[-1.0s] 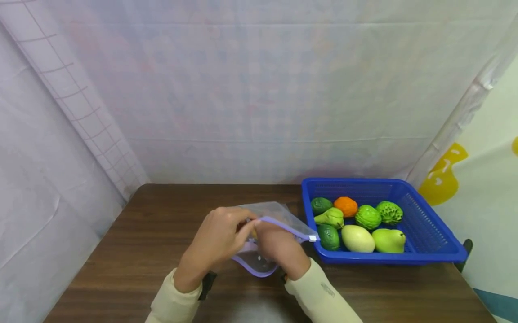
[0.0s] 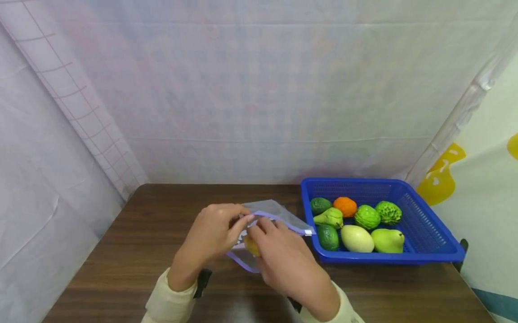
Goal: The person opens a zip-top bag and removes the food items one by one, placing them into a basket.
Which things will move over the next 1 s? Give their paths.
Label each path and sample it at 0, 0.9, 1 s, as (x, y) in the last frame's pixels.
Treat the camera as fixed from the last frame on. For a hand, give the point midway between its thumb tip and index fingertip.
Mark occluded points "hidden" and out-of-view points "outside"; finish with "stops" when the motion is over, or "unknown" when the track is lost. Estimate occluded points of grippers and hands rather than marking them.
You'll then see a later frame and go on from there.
yellow-red fruit: (255, 244) (283, 227) (288, 220)
right hand: (251, 243) (276, 232) (278, 227)

